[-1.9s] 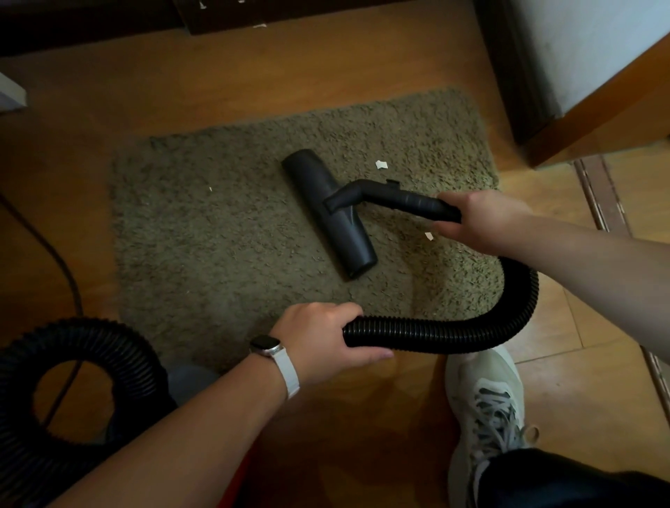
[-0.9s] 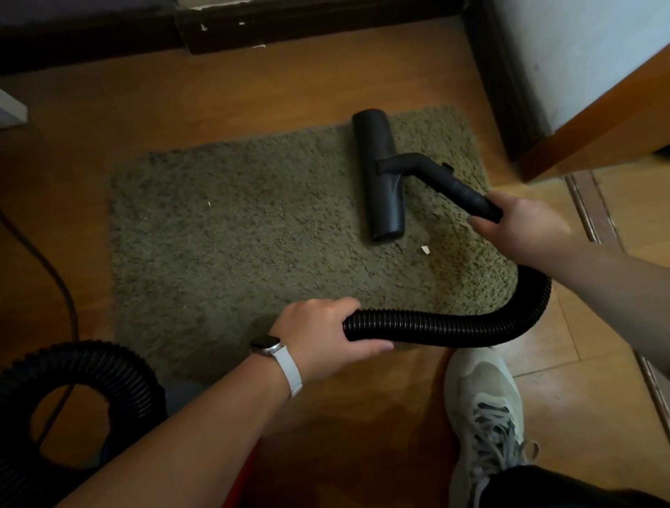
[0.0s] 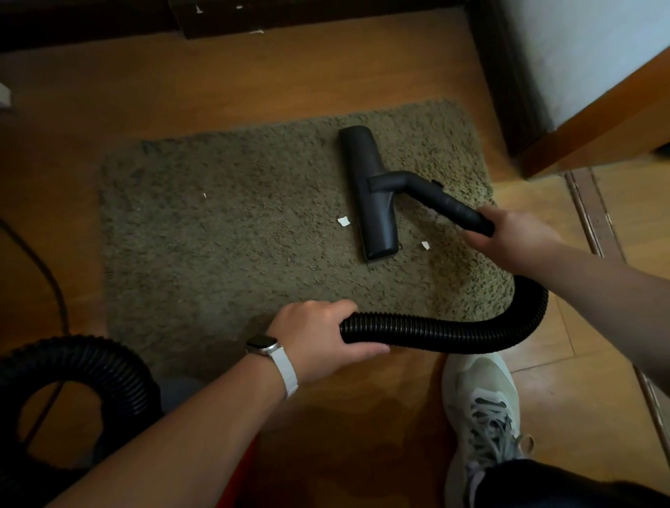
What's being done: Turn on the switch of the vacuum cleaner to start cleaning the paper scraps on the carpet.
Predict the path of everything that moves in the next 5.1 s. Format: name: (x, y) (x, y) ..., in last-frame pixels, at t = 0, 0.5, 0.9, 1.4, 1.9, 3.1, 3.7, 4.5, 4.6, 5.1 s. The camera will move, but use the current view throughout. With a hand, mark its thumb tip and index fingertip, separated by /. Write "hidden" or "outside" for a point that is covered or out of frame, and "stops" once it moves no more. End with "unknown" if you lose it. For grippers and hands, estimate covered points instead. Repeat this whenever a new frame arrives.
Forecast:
black vacuum hose with floor nozzle: (497, 331) (507, 325) (487, 314) (498, 309) (510, 320) (500, 328) (498, 317) (499, 323) (500, 323) (517, 324)
left hand: (386, 343)/(355, 323) (393, 340)/(360, 319) (384, 335)/(352, 316) (388, 334)/(354, 316) (394, 338)/(360, 318) (396, 346)/(364, 321) (396, 332)/(364, 313) (398, 341)/(366, 320) (398, 341)/(368, 319) (407, 340)/(373, 319)
right hand: (464, 232)/(474, 229) (495, 223)/(507, 224) (450, 204)/(464, 203) (479, 211)/(491, 209) (495, 224)/(506, 224) (456, 226)/(467, 223) (457, 217)/(467, 217) (441, 219)/(445, 206) (439, 221)/(442, 206) (484, 227)/(490, 217)

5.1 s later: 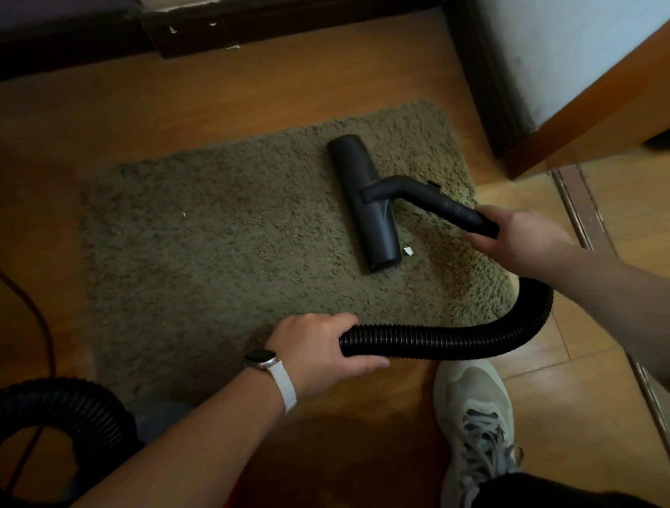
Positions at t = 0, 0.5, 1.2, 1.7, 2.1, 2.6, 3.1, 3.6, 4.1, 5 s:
black vacuum hose with floor nozzle: (500, 335) (485, 304) (490, 308) (472, 310) (480, 322) (479, 323) (544, 381) (522, 396) (539, 390) (420, 317)
left hand: (387, 357)/(355, 335) (373, 339)/(343, 322) (374, 342)/(344, 326) (365, 342)/(335, 326) (371, 347)/(340, 330) (371, 348)/(340, 331) (411, 372)/(378, 344) (399, 387)/(367, 358) (407, 387)/(373, 360) (308, 355)/(279, 336)
right hand: (467, 234)/(472, 224) (450, 190)/(459, 180) (468, 201)/(477, 190) (439, 206)/(449, 199) (460, 222)/(468, 215) (453, 216)/(462, 211) (522, 280)/(525, 269) (484, 291)/(484, 271) (520, 292)/(526, 277) (377, 228)/(385, 219)

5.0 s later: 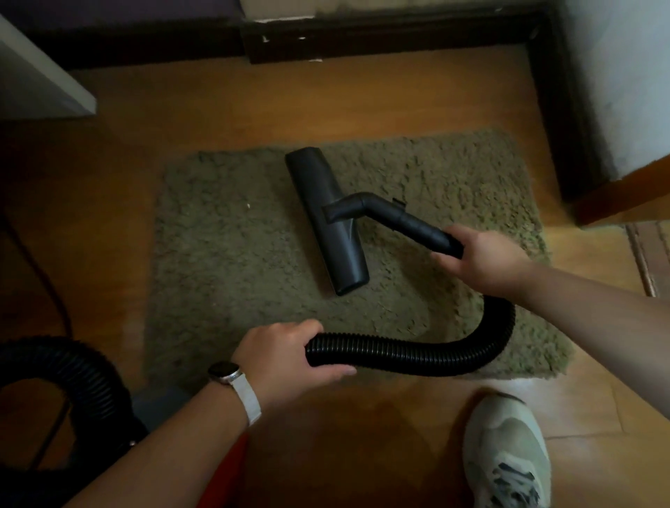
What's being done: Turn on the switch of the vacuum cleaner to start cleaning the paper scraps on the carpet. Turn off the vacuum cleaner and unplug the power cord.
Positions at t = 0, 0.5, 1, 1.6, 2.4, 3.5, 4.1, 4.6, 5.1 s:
black vacuum hose with floor nozzle: (469, 353) (428, 331) (327, 404) stops
left hand: (353, 369)/(322, 343) (327, 369)/(292, 354) (308, 384)/(286, 343) outside outside outside outside unknown
right hand: (434, 254)/(443, 246) (374, 252)/(377, 238) (366, 265)/(352, 229) (21, 461)/outside outside outside outside outside unknown

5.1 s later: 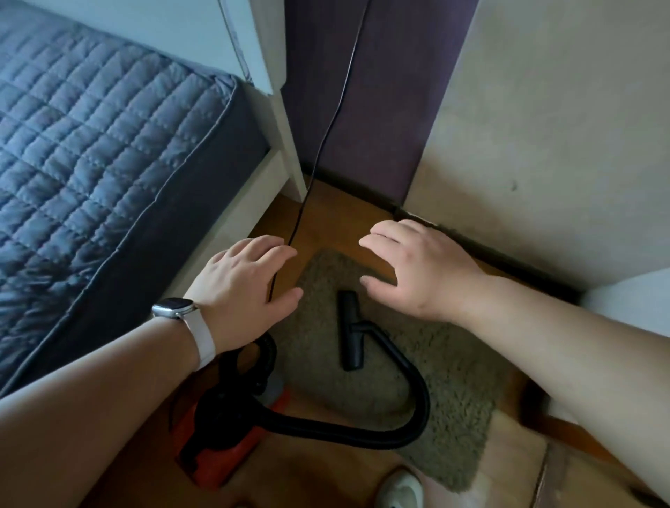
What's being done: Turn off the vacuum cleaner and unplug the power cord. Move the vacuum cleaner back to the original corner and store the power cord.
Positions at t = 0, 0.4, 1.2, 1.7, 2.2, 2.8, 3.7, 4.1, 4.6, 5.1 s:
red canister vacuum cleaner: (223, 427) (223, 427) (223, 427) (223, 427) (223, 427) (223, 427) (223, 427) (223, 427) (223, 427) (233, 416)
black vacuum hose with floor nozzle: (340, 434) (340, 434) (340, 434) (340, 434) (340, 434) (340, 434) (340, 434) (340, 434) (340, 434) (317, 429)
black power cord with plug: (327, 134) (327, 134) (327, 134) outside outside (352, 96) (223, 331) (187, 403) (217, 406) hidden
left hand: (302, 284)/(295, 245) (335, 221)/(324, 179) (374, 37)/(360, 27) (367, 19)/(361, 41) (360, 34)/(356, 57) (329, 129)/(334, 140) (191, 363)/(195, 371) (160, 434)/(162, 436) (202, 429)/(200, 418) (222, 421)/(212, 421)
right hand: (361, 278)/(364, 240) (402, 215)/(402, 180) (379, 28)/(398, 12) outside outside (349, 121)/(360, 109) (300, 360)/(302, 321) (270, 423)/(270, 385) (287, 450)/(293, 418) (291, 451)/(295, 432)

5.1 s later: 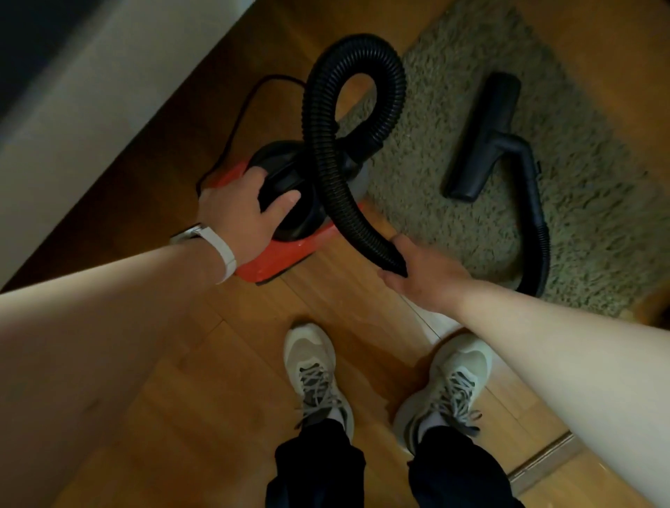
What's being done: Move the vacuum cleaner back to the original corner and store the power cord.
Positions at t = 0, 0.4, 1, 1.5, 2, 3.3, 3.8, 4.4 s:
red canister vacuum cleaner: (283, 209) (284, 219) (256, 225) (159, 248) outside hidden hidden outside
black vacuum hose with floor nozzle: (393, 259) (414, 263) (534, 219) hidden hidden hidden hidden hidden
left hand: (295, 190)/(272, 190) (302, 192)/(277, 196) (114, 24)/(42, 118) unknown
right hand: (379, 271)/(385, 249) (396, 275)/(408, 264) (589, 283)/(594, 206) unknown

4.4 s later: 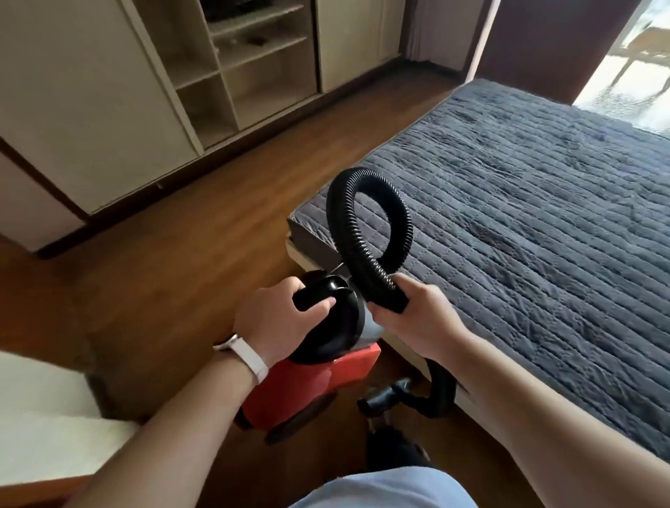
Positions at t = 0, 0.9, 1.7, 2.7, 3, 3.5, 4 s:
red canister vacuum cleaner: (312, 351) (200, 225) (110, 146) (167, 55) (178, 36) (201, 17) (240, 1)
black vacuum hose with floor nozzle: (387, 295) (234, 172) (150, 111) (196, 34) (212, 21) (233, 5) outside
black power cord with plug: (337, 269) (196, 171) (117, 105) (176, 27) (194, 13) outside outside
left hand: (331, 296)/(304, 301) (195, 187)/(183, 202) (112, 115)/(106, 133) (171, 35)/(164, 45) (188, 18)/(183, 28) (214, 3)/(209, 9) outside
right hand: (372, 308)/(384, 299) (223, 181)/(230, 176) (140, 118)/(147, 116) (189, 39)/(194, 37) (206, 27)/(209, 23) (226, 7)/(233, 10) outside

